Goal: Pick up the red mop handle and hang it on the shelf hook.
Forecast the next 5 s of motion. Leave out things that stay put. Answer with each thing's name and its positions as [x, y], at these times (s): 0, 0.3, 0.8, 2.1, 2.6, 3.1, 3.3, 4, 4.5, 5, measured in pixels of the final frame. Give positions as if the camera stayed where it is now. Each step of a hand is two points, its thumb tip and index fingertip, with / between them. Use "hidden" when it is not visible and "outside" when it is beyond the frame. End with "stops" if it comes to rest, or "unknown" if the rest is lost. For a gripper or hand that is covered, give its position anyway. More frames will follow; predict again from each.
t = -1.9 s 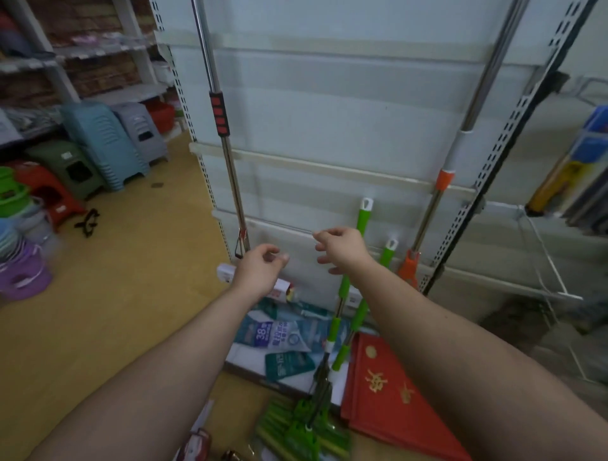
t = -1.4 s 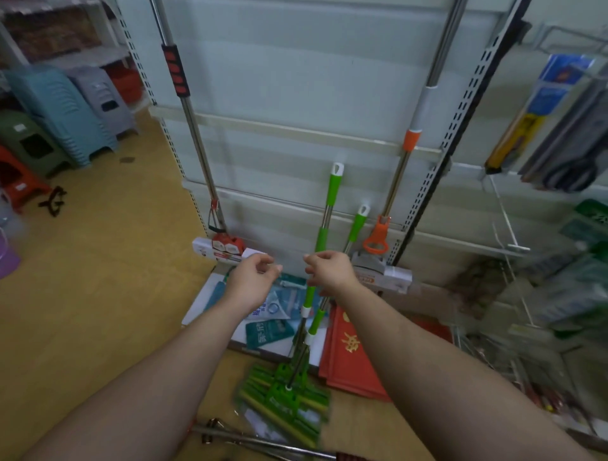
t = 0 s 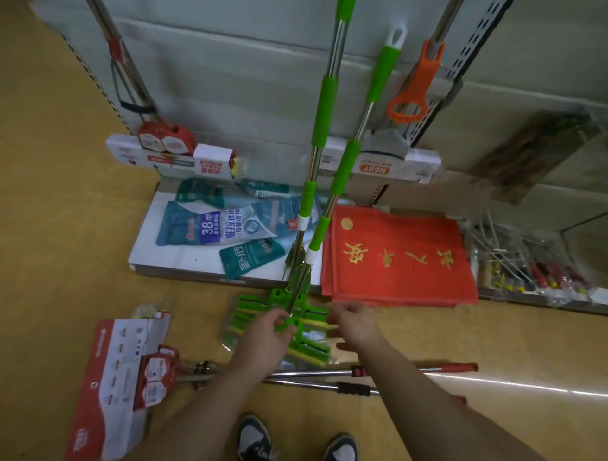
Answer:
red mop with red-and-black ribbed grip: [321, 374] [321, 374] [321, 374] [295, 317] [157, 292] hidden hidden hidden hidden hidden
left hand: [295, 324]/[288, 311] [306, 339]/[301, 328] [312, 364]/[307, 359] [279, 330]/[278, 323] [186, 319]/[184, 288] outside unknown
right hand: [329, 305]/[328, 313] [333, 330]/[332, 334] [353, 364]/[355, 372] [361, 276]/[358, 287] [129, 176]/[141, 188] unknown

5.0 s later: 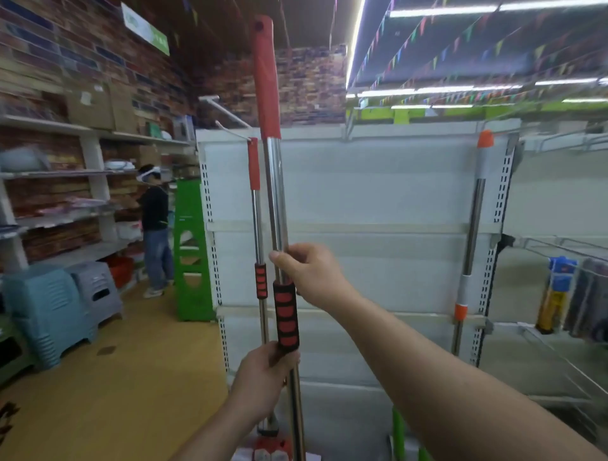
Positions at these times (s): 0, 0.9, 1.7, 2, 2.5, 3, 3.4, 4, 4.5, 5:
red mop with red-and-black ribbed grip: [291, 366] [228, 359] [222, 373] [223, 372] [219, 360] [218, 351] [222, 350] [228, 346] [231, 338] [242, 330]
left hand: [296, 350]/[297, 356] [242, 343]/[236, 351] [231, 317]/[227, 328] [233, 313]/[232, 322] [229, 299]/[228, 306] [228, 293]/[226, 300] [230, 292]/[231, 300] [236, 291]/[234, 301] [240, 289]/[242, 294] [248, 282]/[248, 291]
right hand: [274, 249]/[277, 257] [216, 230]/[217, 241] [206, 224]/[211, 239] [209, 222]/[215, 240] [210, 213]/[216, 229] [209, 209]/[215, 225] [213, 209]/[219, 223] [221, 211]/[225, 228] [225, 211]/[231, 227] [233, 210]/[242, 227]

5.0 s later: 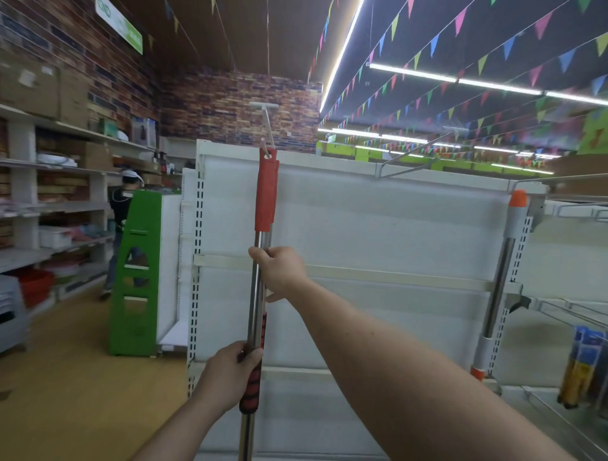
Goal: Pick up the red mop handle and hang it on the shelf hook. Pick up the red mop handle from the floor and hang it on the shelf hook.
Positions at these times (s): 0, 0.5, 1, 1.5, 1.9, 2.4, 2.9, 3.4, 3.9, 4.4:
red mop with red-and-black ribbed grip: [248, 418] [252, 395] [252, 380] stops
left hand: [259, 346]/[258, 359] [262, 329]/[259, 335] [262, 321]/[261, 330] [260, 322]/[259, 326] [254, 337]/[259, 336] [292, 447]/[291, 445] outside outside outside outside
right hand: [253, 248]/[258, 270] [256, 245]/[258, 260] [257, 243]/[259, 256] [257, 244]/[258, 256] [266, 298]/[270, 305] [320, 430]/[320, 438] outside outside outside outside

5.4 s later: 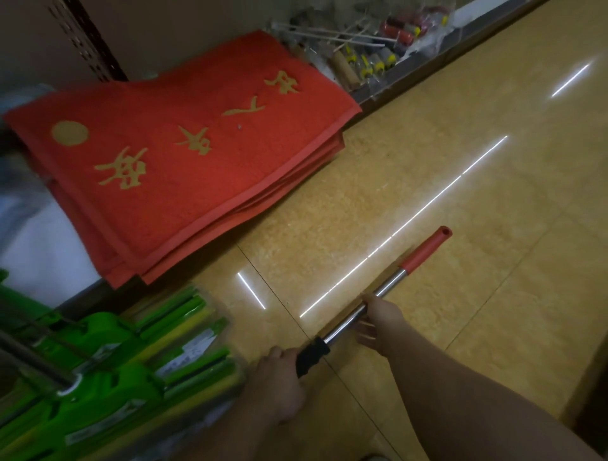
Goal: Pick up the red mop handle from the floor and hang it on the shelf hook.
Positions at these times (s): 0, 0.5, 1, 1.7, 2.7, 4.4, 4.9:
red mop with black grip: [299, 366] [270, 383] [157, 412] outside hidden hidden hidden
left hand: [306, 379]/[301, 347] [289, 438]/[271, 381] unknown
right hand: [361, 295]/[359, 307] [386, 288]/[384, 293] unknown

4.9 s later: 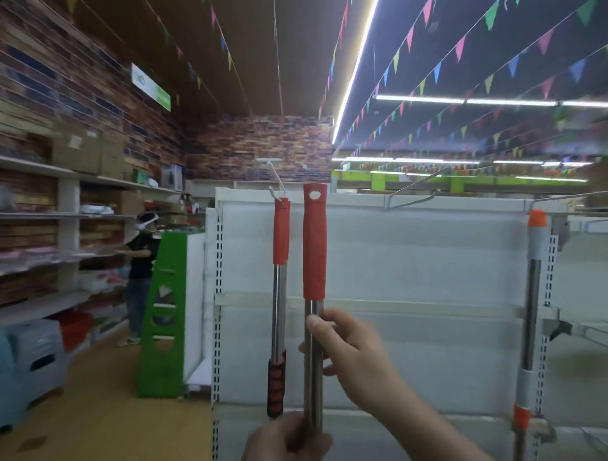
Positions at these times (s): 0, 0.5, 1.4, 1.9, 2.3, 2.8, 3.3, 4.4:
red mop with black grip: [313, 418] [274, 452] [269, 445] outside outside outside [266, 455] [270, 440]
left hand: [324, 436]/[327, 441] [290, 385]/[283, 390] [274, 369]/[260, 379] [280, 367]/[267, 379] [274, 342]/[267, 358] [275, 345]/[266, 360] [276, 338]/[266, 352] [282, 320]/[275, 335]
right hand: [307, 314]/[303, 326] [275, 284]/[284, 310] [258, 277]/[267, 302] [264, 280]/[276, 307] [253, 282]/[268, 310] [259, 270]/[262, 289] [258, 264]/[260, 282] [272, 265]/[274, 280]

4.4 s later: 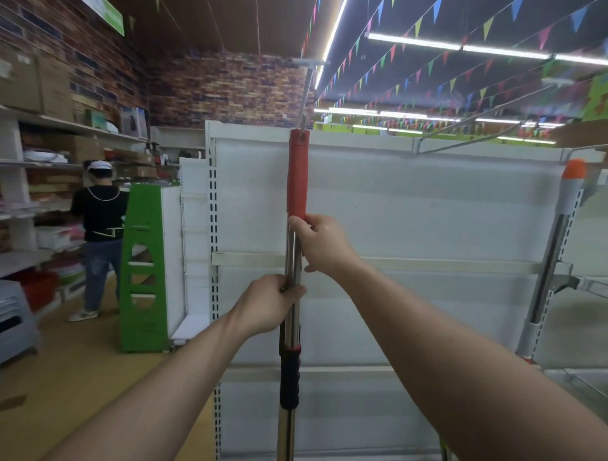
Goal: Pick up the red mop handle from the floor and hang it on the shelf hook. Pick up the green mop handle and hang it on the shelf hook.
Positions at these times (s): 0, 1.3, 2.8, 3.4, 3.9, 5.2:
red mop with black grip: [288, 404] [289, 404] outside stops
left hand: [305, 281]/[297, 297] [300, 299]/[298, 298] outside outside outside outside
right hand: [293, 216]/[293, 235] [298, 299]/[299, 302] outside outside outside outside

